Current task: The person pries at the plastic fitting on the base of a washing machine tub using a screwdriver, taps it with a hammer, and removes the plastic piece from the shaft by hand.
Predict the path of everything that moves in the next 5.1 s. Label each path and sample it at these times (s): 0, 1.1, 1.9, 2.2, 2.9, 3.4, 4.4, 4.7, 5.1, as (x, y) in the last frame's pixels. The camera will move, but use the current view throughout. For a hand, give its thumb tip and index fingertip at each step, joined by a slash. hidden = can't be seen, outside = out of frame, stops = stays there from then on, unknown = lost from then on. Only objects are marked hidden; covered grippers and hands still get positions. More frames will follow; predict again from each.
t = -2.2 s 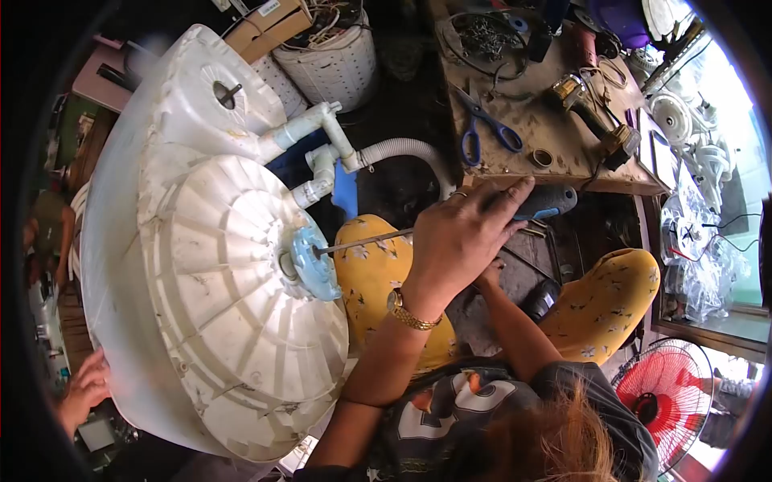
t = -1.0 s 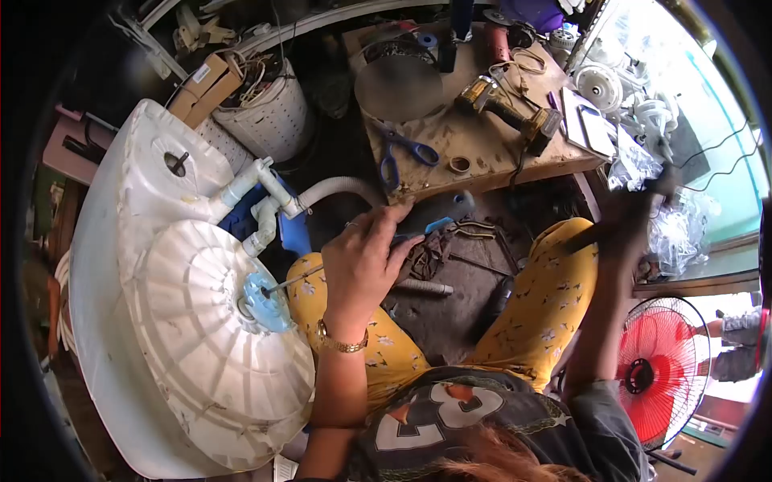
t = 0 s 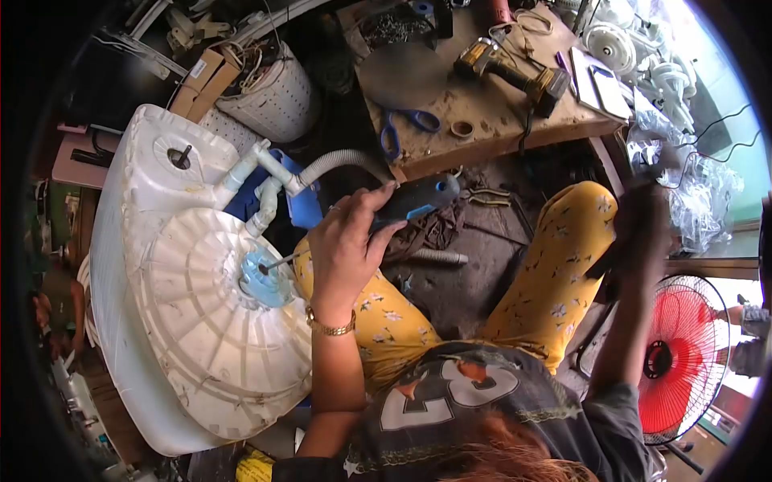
long screwdriver with black and blue handle: (359, 229) (358, 231) (364, 233) (317, 236) (80, 280) (166, 304) (231, 232) (385, 140) (406, 226)
claw hammer: (633, 217) (583, 216) hidden hidden (442, 244) stops
white washing machine tub: (187, 280) (187, 280) (187, 280) (187, 280) (187, 280) (170, 301) (190, 273) (199, 272) (204, 251)
left hand: (400, 220)/(389, 185) (396, 224)/(389, 194) (401, 231)/(397, 194) (348, 226)/(318, 208) (194, 470)/(155, 441) (142, 305)/(150, 293) (161, 275)/(149, 275) (154, 280)/(141, 280) (153, 279)/(139, 286)
right hand: (657, 197)/(638, 192) (584, 211)/(576, 202) (446, 224)/(449, 213) (409, 176)/(405, 155) (72, 285)/(84, 275) (166, 328)/(170, 313) (222, 270)/(231, 254) (360, 141)/(361, 143) (395, 231)/(400, 218)

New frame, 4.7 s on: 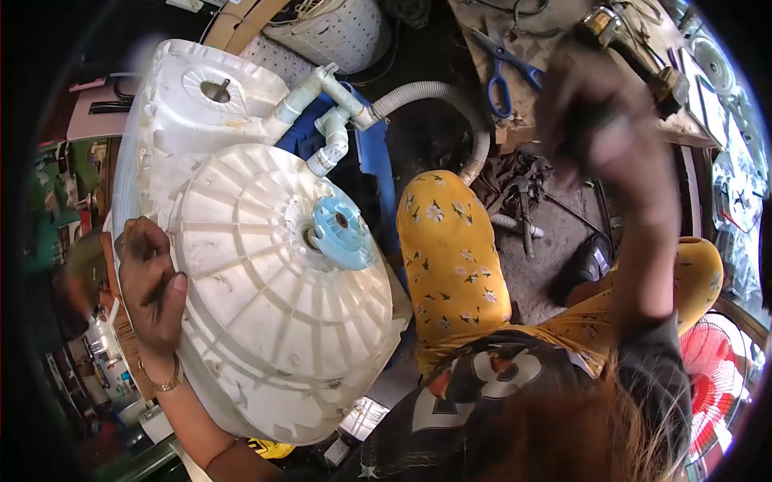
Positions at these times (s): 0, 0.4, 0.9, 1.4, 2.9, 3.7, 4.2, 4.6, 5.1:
long screwdriver with black and blue handle: (584, 135) (495, 192) (487, 180) stops
white washing machine tub: (247, 247) (250, 233) (238, 222) (233, 226) (225, 229) (234, 222) (220, 235) stops
light blue round plastic fitting: (343, 231) (343, 231) (346, 238) (351, 244) (358, 239) (359, 253) (359, 239) (358, 242) (359, 230)
left hand: (186, 281)/(168, 278) (186, 282)/(166, 285) (188, 285)/(161, 298) (178, 305)/(155, 305) (195, 283)/(179, 287) (189, 290)/(174, 291) (184, 300)/(175, 291) (191, 301)/(186, 284) (189, 307)/(181, 287)
right hand: (572, 134)/(541, 122) (482, 196)/(488, 181) (336, 268)/(328, 168) (342, 268)/(319, 196) (377, 267)/(322, 218) (357, 244)/(322, 210) (329, 226)/(321, 185) (303, 198)/(353, 203) (351, 250)/(318, 169)

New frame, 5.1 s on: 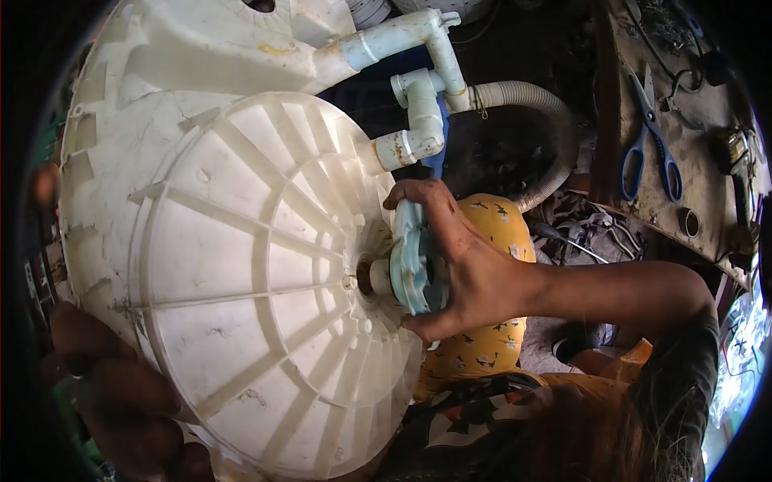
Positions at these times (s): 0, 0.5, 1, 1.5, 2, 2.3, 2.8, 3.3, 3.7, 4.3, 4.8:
white washing machine tub: (220, 229) (217, 228) (218, 232) (247, 211) (223, 256) (231, 286) (227, 303) (220, 324) (188, 325) (256, 257) (174, 328)
light blue round plastic fitting: (414, 265) (411, 265) (414, 275) (415, 276) (430, 270) (430, 276) (430, 283) (432, 276) (421, 278) (412, 270) (423, 287)
left hand: (187, 434)/(165, 402) (184, 433)/(161, 408) (184, 439)/(158, 418) (186, 434)/(156, 418) (200, 446)/(159, 434) (210, 449)/(161, 432) (202, 443)/(157, 436) (211, 448)/(164, 438) (208, 450)/(159, 439) (188, 426)/(152, 414) (209, 452)/(168, 434)
right hand: (411, 320)/(395, 184) (410, 324)/(387, 202) (424, 326)/(382, 224) (431, 316)/(386, 284) (431, 327)/(402, 209) (419, 330)/(411, 199) (430, 339)/(409, 204) (423, 336)/(404, 210) (421, 346)/(400, 209) (386, 295)/(417, 210) (442, 328)/(379, 280)

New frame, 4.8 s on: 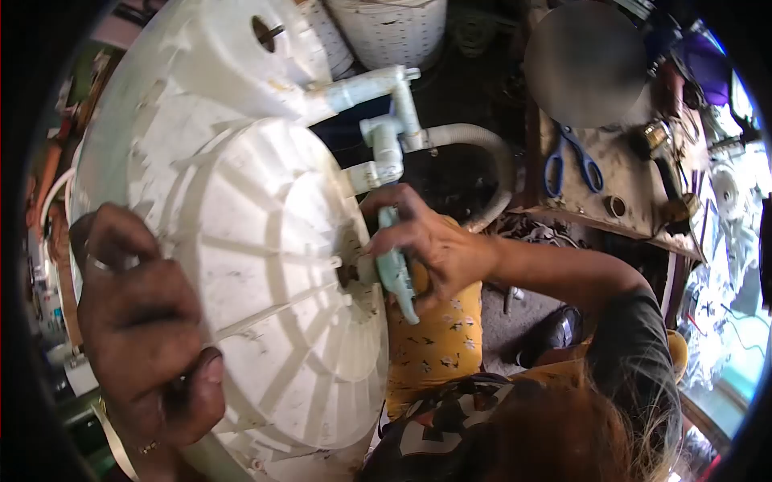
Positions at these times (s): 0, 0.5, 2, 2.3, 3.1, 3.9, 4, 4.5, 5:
white washing machine tub: (223, 235) (225, 243) (217, 268) (218, 280) (212, 277) (213, 276) (209, 275) (204, 298) (204, 298)
light blue round plastic fitting: (393, 263) (381, 258) (383, 259) (391, 273) (382, 280) (394, 270) (392, 274) (388, 281) (386, 293)
left hand: (218, 371)/(175, 352) (220, 361)/(171, 350) (203, 378)/(158, 366) (198, 381)/(154, 370) (194, 379)/(174, 362) (199, 381)/(169, 361) (198, 378)/(167, 361) outside (335, 320)/(385, 260)
right hand: (411, 307)/(363, 248) (360, 229)/(370, 212) (390, 315)/(375, 235) (399, 326)/(382, 274) (354, 231)/(359, 242) (372, 263)/(368, 245) (372, 256)/(378, 235) (362, 267)/(365, 216) (351, 239)/(349, 247)

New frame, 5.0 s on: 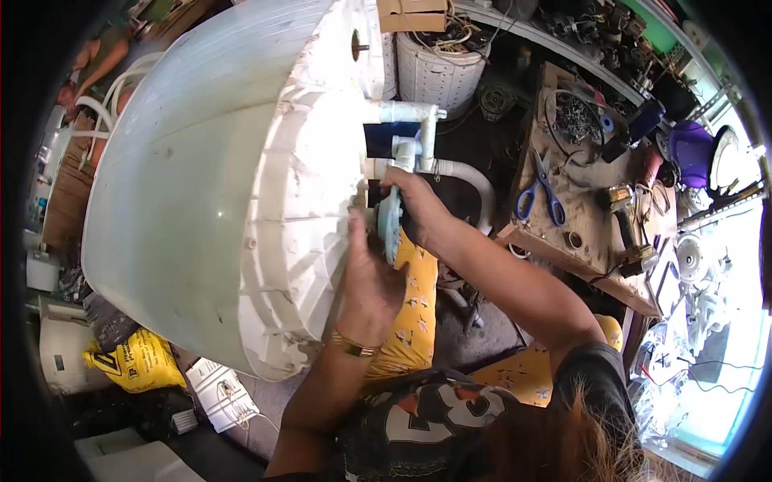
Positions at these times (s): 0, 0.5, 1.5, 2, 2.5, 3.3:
left hand: (356, 213)/(394, 205) (369, 261)/(386, 220) (373, 227)/(382, 215) (383, 241)/(391, 224) (397, 267)/(398, 243) (372, 250)/(376, 233)
right hand: (381, 175)/(376, 184) (375, 223)/(390, 184) (385, 246)/(386, 203) (379, 195)/(380, 193) (380, 208)/(385, 175) (374, 185)/(382, 193)

